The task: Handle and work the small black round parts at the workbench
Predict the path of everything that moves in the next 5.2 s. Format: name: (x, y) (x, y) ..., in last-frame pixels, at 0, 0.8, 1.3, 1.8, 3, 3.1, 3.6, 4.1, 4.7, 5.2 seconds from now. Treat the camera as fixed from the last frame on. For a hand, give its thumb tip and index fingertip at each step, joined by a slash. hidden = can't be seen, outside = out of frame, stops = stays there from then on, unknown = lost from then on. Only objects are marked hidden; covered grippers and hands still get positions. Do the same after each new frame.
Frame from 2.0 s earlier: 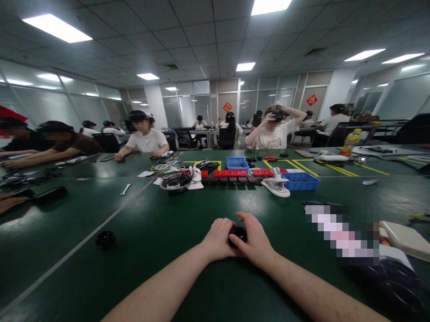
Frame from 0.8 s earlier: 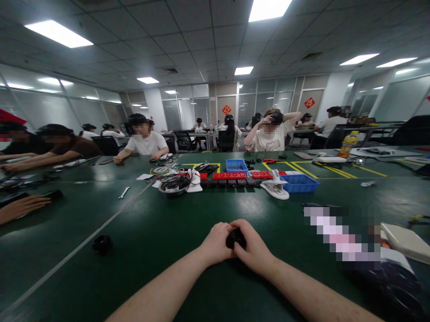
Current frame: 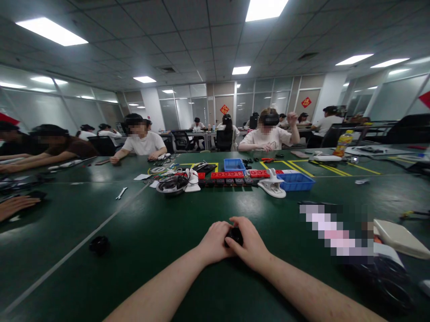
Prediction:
left hand: (237, 250)/(236, 233) (232, 250)/(235, 240) (241, 260)/(236, 228) (235, 249)/(232, 235) (233, 252)/(234, 236) (233, 253)/(234, 237) (239, 256)/(235, 228) (232, 247)/(232, 236) (238, 252)/(233, 229) (235, 246)/(232, 233)
right hand: (229, 239)/(228, 222) (240, 245)/(227, 231) (229, 237)/(232, 223) (232, 239)/(230, 231) (237, 244)/(225, 235) (239, 246)/(226, 242) (227, 240)/(231, 227) (235, 240)/(229, 230) (229, 238)/(230, 218) (230, 238)/(230, 230)

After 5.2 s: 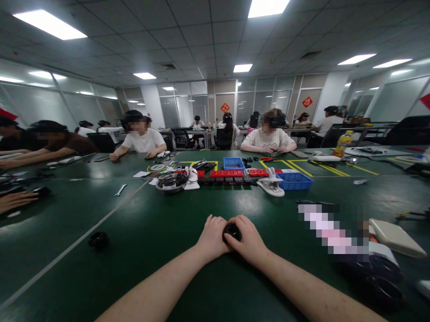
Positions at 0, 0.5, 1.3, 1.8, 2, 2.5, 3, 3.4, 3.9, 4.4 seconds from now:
left hand: (233, 243)/(231, 230) (229, 246)/(234, 232) (234, 249)/(231, 224) (231, 243)/(229, 232) (229, 248)/(232, 236) (237, 251)/(233, 226) (233, 246)/(231, 233) (230, 253)/(237, 236) (240, 254)/(233, 229) (232, 246)/(232, 238)
right hand: (229, 235)/(228, 227) (234, 241)/(223, 226) (227, 234)/(229, 218) (232, 236)/(224, 227) (235, 243)/(224, 240) (228, 233)/(229, 220) (230, 234)/(228, 228) (237, 243)/(224, 228) (225, 237)/(233, 229) (236, 239)/(223, 233)

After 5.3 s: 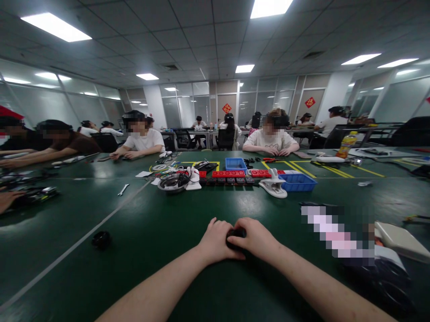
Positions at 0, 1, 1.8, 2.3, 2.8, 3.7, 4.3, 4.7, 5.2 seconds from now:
left hand: (245, 261)/(236, 234) (233, 259)/(237, 242) (245, 253)/(231, 241) (237, 256)/(232, 244) (240, 261)/(237, 234) (238, 257)/(237, 246) (244, 266)/(241, 229) (248, 262)/(237, 237) (236, 256)/(239, 244)
right hand: (230, 239)/(235, 234) (241, 248)/(226, 257) (232, 236)/(237, 232) (244, 249)/(227, 251) (238, 239)/(227, 235) (242, 249)/(225, 242) (234, 236)/(231, 230) (233, 243)/(236, 237) (242, 250)/(227, 245)

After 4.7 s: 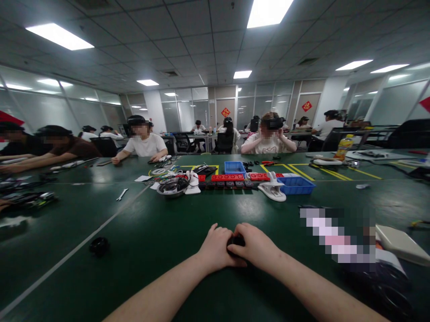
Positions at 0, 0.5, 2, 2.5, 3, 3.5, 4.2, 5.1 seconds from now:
left hand: (247, 267)/(237, 242) (236, 262)/(239, 249) (236, 261)/(236, 249) (240, 267)/(239, 232) (244, 256)/(232, 245) (237, 262)/(233, 253) (245, 269)/(237, 238) (243, 263)/(239, 244)
right hand: (232, 248)/(236, 241) (242, 255)/(227, 250) (243, 250)/(229, 255) (242, 247)/(226, 243) (230, 244)/(233, 239) (243, 256)/(226, 257) (230, 246)/(233, 236) (234, 251)/(232, 242)

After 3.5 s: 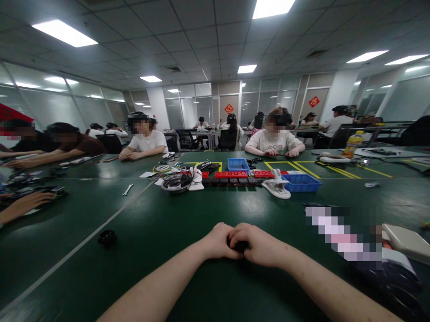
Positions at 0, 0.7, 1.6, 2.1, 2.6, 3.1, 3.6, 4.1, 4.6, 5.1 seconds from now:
left hand: (240, 257)/(237, 248) (249, 264)/(240, 234) (246, 258)/(242, 240) (241, 257)/(240, 246) (254, 267)/(240, 236) (245, 257)/(237, 241) (240, 260)/(235, 246) (250, 256)/(239, 238) (242, 257)/(238, 244) (245, 263)/(244, 240)
right hand: (247, 252)/(230, 251) (234, 242)/(237, 231) (237, 246)/(235, 238) (247, 250)/(231, 255) (235, 238)/(241, 230) (240, 243)/(237, 235) (244, 251)/(230, 253) (236, 243)/(238, 237) (245, 251)/(231, 241) (241, 242)/(230, 239)

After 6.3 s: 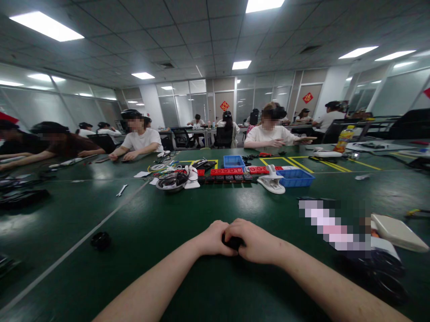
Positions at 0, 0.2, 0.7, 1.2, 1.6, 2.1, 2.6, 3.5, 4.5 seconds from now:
left hand: (234, 254)/(236, 241) (236, 256)/(237, 242) (246, 265)/(233, 234) (244, 256)/(232, 241) (236, 255)/(237, 244) (239, 262)/(242, 231) (243, 260)/(235, 237) (240, 264)/(241, 238) (240, 257)/(237, 241)
right hand: (241, 249)/(226, 247) (240, 248)/(226, 251) (229, 237)/(232, 226) (230, 238)/(235, 233) (241, 248)/(227, 243) (233, 238)/(228, 233) (230, 243)/(234, 235) (240, 250)/(226, 249) (239, 247)/(229, 239)

